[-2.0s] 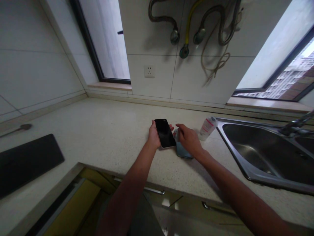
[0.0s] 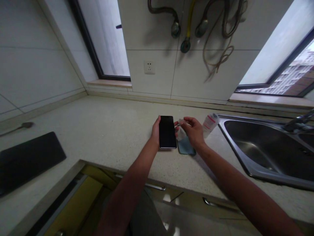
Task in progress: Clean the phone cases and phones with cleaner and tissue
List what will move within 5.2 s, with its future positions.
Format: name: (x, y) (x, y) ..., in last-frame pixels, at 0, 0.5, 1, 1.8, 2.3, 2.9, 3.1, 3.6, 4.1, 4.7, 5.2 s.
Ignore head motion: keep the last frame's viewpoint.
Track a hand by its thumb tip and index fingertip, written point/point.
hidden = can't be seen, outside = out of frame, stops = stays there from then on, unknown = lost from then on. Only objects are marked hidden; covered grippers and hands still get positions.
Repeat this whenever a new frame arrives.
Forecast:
smartphone with black screen and white back: (167, 132) (171, 142) (169, 138) (165, 131) (168, 132) (171, 134) (171, 135) (170, 137) (170, 136) (170, 136) (169, 133)
teal phone case: (185, 145) (185, 145) (185, 145) (185, 145) (185, 145) (185, 145) (192, 141) (184, 140) (181, 139) (178, 139) (171, 135)
white tissue wipe: (181, 132) (189, 122) (183, 124) (186, 129) (204, 143) (203, 148) stops
left hand: (160, 116)/(174, 120) (171, 120)/(186, 135) (165, 118)/(181, 129) (159, 118)/(164, 122) (166, 122)/(172, 122) (169, 122)/(170, 123) (169, 123)/(170, 124) (169, 125)/(167, 126) (168, 124)/(168, 124) (168, 125)/(167, 122) (168, 122)/(165, 121)
right hand: (181, 121)/(184, 119) (182, 121)/(181, 121) (179, 125)/(175, 122) (182, 121)/(180, 124) (198, 134)/(197, 135) (192, 134)/(191, 132) (189, 133)/(189, 132) (184, 133)/(184, 131) (179, 131)/(178, 130) (175, 131)/(176, 130) (169, 134)/(170, 125)

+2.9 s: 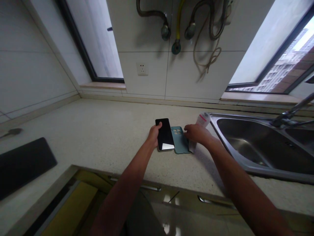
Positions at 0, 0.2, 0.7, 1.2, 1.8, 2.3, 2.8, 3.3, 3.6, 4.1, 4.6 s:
smartphone with black screen and white back: (165, 134) (165, 135) (164, 137) (164, 137) (164, 137) (162, 134) (160, 129) (163, 128) (164, 127) (158, 135) (157, 136)
teal phone case: (180, 140) (180, 141) (174, 140) (173, 139) (171, 139) (163, 136) (160, 132) (162, 131) (163, 130) (158, 137) (157, 138)
left hand: (163, 122)/(165, 124) (163, 124)/(164, 125) (163, 126)/(162, 127) (163, 125)/(162, 125) (162, 125)/(161, 123) (162, 122)/(159, 121) (147, 114)/(152, 119) (150, 118)/(150, 119) (150, 118)/(150, 119) (158, 120)/(149, 120) (163, 130)/(152, 121)
right hand: (186, 133)/(185, 132) (183, 132)/(183, 132) (178, 133)/(178, 131) (173, 131)/(172, 131) (169, 131)/(170, 130) (162, 135)/(164, 126) (160, 140)/(166, 132) (167, 133)/(171, 132) (168, 132)/(174, 130) (158, 142)/(164, 139) (158, 147)/(163, 149)

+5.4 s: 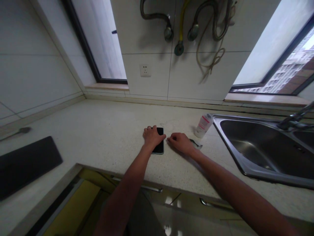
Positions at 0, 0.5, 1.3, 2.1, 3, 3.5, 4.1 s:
smartphone with black screen and white back: (158, 142) (156, 140) (156, 141) (158, 137) (157, 135) stops
teal phone case: (158, 144) (156, 141) (156, 142) (158, 138) (158, 137) stops
left hand: (164, 135)/(156, 128) (143, 129)/(139, 136) (154, 129)/(149, 130) (162, 138)/(155, 128) (161, 134)/(152, 122) (161, 132)/(150, 121) (160, 126)/(147, 122)
right hand: (169, 139)/(171, 143) (187, 120)/(191, 128) (161, 145)/(170, 152) (160, 144)/(167, 153) (160, 144)/(169, 151) (160, 143)/(168, 150) (159, 147)/(156, 139)

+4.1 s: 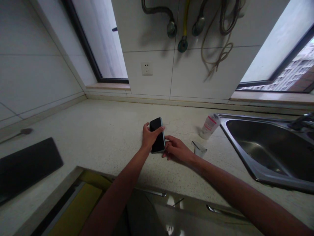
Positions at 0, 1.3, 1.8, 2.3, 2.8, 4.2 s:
smartphone with black screen and white back: (158, 136) (160, 134) (163, 131) (165, 136) (166, 134) (169, 131)
teal phone case: (159, 136) (162, 135) (164, 133) (167, 137) (168, 135) (173, 132)
left hand: (164, 127)/(150, 122) (159, 123)/(157, 127) (165, 126)/(161, 126) (169, 130)/(165, 129) (170, 131)/(165, 125) (176, 146)/(159, 122)
right hand: (163, 149)/(159, 140) (166, 148)/(164, 141) (170, 142)/(167, 138) (170, 140)/(169, 139) (170, 140)/(170, 140) (174, 141)/(174, 142)

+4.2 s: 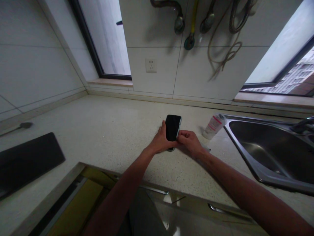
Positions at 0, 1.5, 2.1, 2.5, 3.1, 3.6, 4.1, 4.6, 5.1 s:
smartphone with black screen and white back: (172, 130) (181, 128) (178, 126) (176, 125) (171, 126) (167, 134) (174, 138) (163, 134) (156, 131)
teal phone case: (176, 131) (178, 127) (177, 124) (177, 124) (171, 122) (166, 127) (178, 123) (181, 127) (178, 140)
left hand: (180, 145)/(163, 120) (176, 141)/(165, 116) (175, 140)/(164, 115) (176, 138)/(166, 116) (172, 134)/(166, 117) (169, 129)/(166, 127) (168, 140)/(172, 132) unknown
right hand: (177, 139)/(178, 141) (176, 137)/(173, 133) (175, 136)/(176, 136) (175, 135)/(175, 135) (173, 134)/(170, 128) (171, 135)/(166, 129) (184, 127)/(183, 125) (193, 122)/(192, 122) (185, 138)/(183, 134)

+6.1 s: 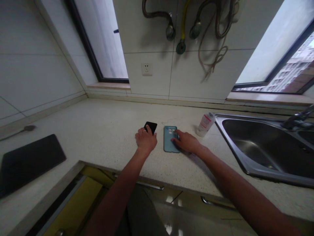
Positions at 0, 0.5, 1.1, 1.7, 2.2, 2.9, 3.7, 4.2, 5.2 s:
left hand: (155, 134)/(147, 126) (155, 133)/(146, 127) (171, 137)/(174, 137) (172, 141)/(176, 142) (171, 141)/(176, 143) (172, 141)/(176, 144) (174, 141)/(176, 144) (166, 132)/(166, 135) (159, 132)/(160, 129)
right hand: (173, 139)/(175, 134) (174, 138)/(176, 133) (173, 136)/(173, 140) (174, 141)/(175, 144) (174, 143)/(176, 146) (174, 144)/(178, 147) (175, 144)/(179, 147) (186, 128)/(185, 131) (192, 122)/(191, 127)

